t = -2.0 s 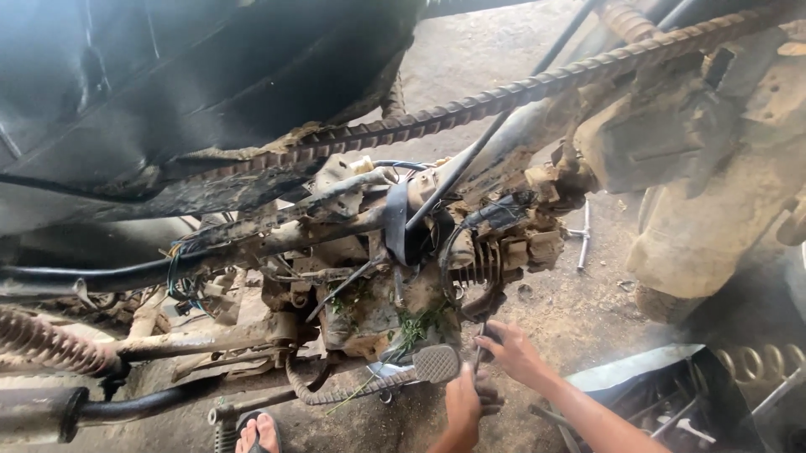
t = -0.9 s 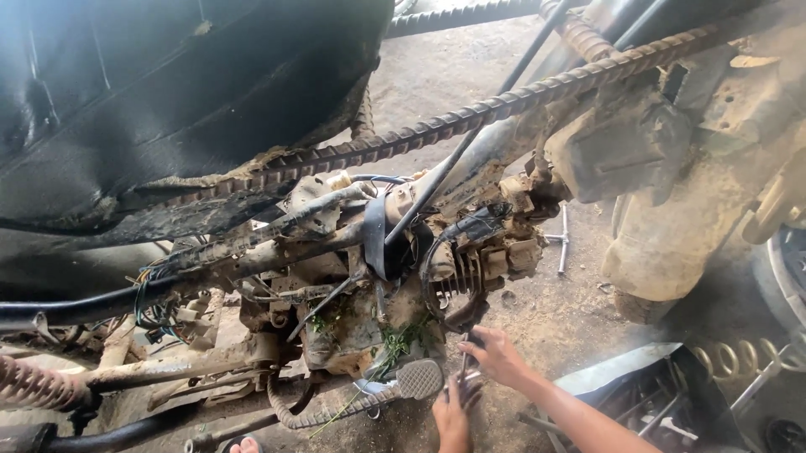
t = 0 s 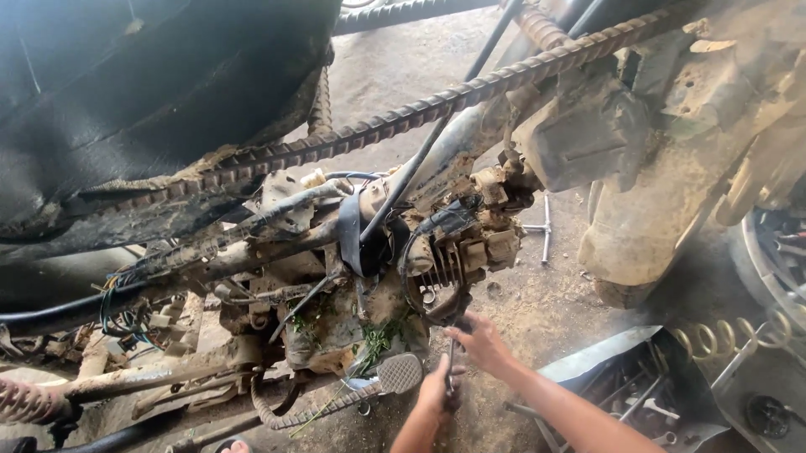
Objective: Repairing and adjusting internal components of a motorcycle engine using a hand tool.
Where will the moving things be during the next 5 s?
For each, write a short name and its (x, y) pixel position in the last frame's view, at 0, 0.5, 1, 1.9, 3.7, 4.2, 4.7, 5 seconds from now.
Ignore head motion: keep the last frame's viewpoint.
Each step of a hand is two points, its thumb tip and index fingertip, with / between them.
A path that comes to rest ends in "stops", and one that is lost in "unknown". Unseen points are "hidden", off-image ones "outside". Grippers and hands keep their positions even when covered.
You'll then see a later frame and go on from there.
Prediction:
metal T-handle socket wrench: (451, 359) (448, 351) (455, 393) (461, 352) (460, 347) (467, 349) (461, 343) (463, 343)
left hand: (446, 354)/(469, 369) (441, 358)/(464, 368) (463, 407)/(473, 409) (455, 376)/(458, 385) (456, 367)/(469, 363) (460, 356)/(482, 366) (461, 361)/(462, 375) (449, 363)/(466, 367)
right hand: (448, 332)/(448, 328) (460, 280)/(458, 286) (455, 311)/(463, 316) (464, 309)/(462, 289) (461, 321)/(453, 311) (464, 319)/(455, 309) (455, 354)/(458, 358) (460, 350)/(465, 362)

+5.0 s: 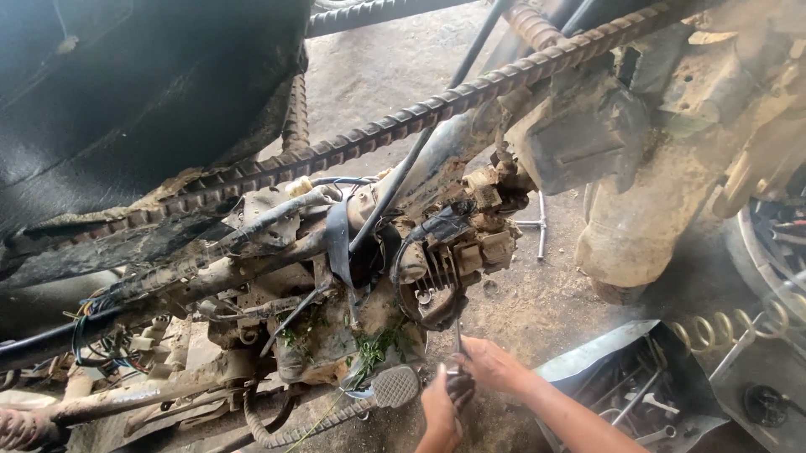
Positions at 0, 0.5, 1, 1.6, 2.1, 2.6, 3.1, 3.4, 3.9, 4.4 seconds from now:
left hand: (446, 367)/(464, 371) (455, 369)/(456, 377) (459, 367)/(474, 367) (464, 367)/(468, 373) (455, 368)/(471, 371) (459, 368)/(464, 372) (466, 360)/(485, 366) (472, 361)/(483, 373) (459, 360)/(478, 369) (464, 366)/(468, 378)

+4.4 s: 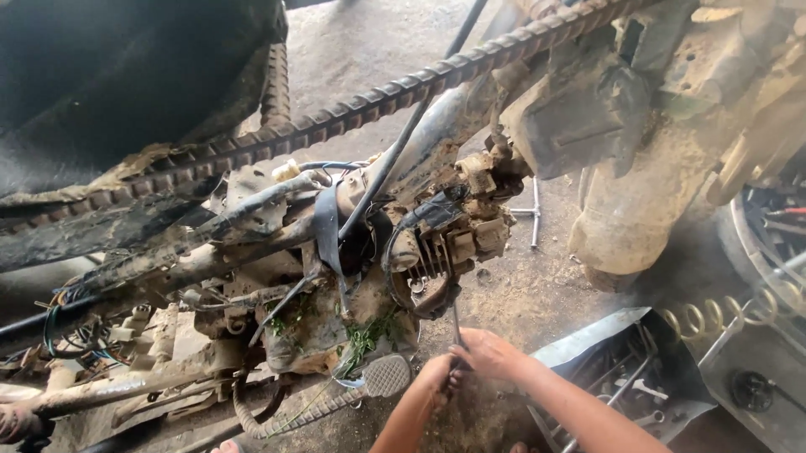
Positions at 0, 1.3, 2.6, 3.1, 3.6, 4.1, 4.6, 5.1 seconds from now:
left hand: (457, 355)/(461, 366) (458, 355)/(476, 366) (462, 352)/(470, 367) (457, 360)/(468, 365) (466, 355)/(474, 374) (462, 359)/(481, 360) (463, 356)/(474, 365) (455, 358)/(473, 362)

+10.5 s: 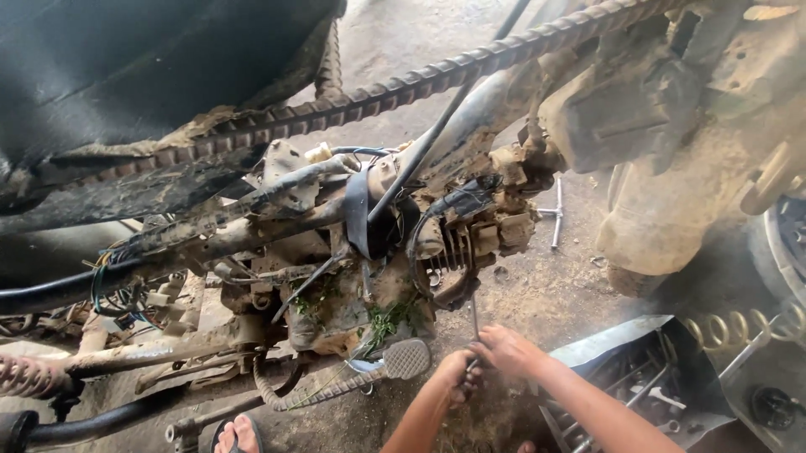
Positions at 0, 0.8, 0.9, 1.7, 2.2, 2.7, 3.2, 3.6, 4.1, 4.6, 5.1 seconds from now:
left hand: (478, 354)/(475, 365) (466, 352)/(481, 358) (471, 353)/(479, 358) (478, 356)/(489, 365) (468, 354)/(492, 358) (466, 349)/(475, 365) (484, 358)/(491, 365) (461, 350)/(485, 361) (476, 351)/(486, 364) (471, 356)/(481, 358) (470, 354)/(488, 359)

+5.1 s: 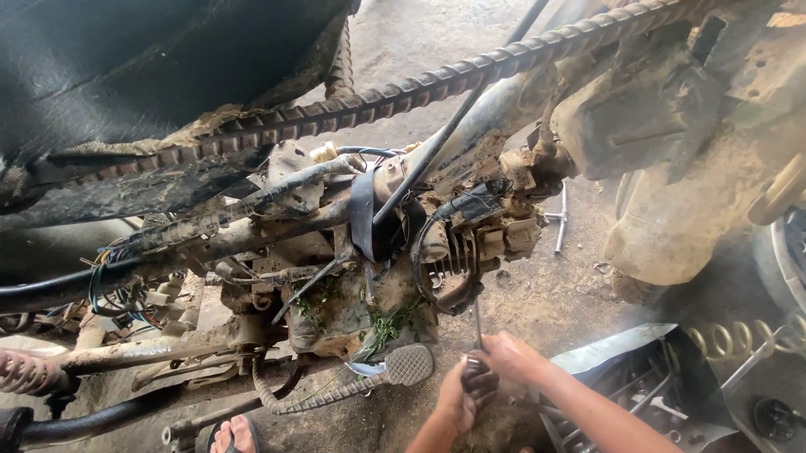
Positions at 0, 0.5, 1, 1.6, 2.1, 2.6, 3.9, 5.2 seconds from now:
metal T-handle socket wrench: (479, 331) (477, 332) (472, 336) (471, 345) (508, 350) (582, 379) (506, 344) (492, 322)
left hand: (471, 359)/(489, 364) (482, 358)/(485, 367) (468, 360)/(485, 363) (468, 366)/(477, 376) (463, 366)/(474, 378) (485, 371)/(493, 378) (504, 342)/(523, 350) (494, 333)/(499, 327)
right hand: (475, 355)/(480, 362) (474, 356)/(473, 355) (469, 361)/(471, 368) (470, 361)/(474, 370) (527, 395)/(537, 408) (602, 422)/(595, 393) (514, 423)/(514, 402) (499, 299)/(494, 304)

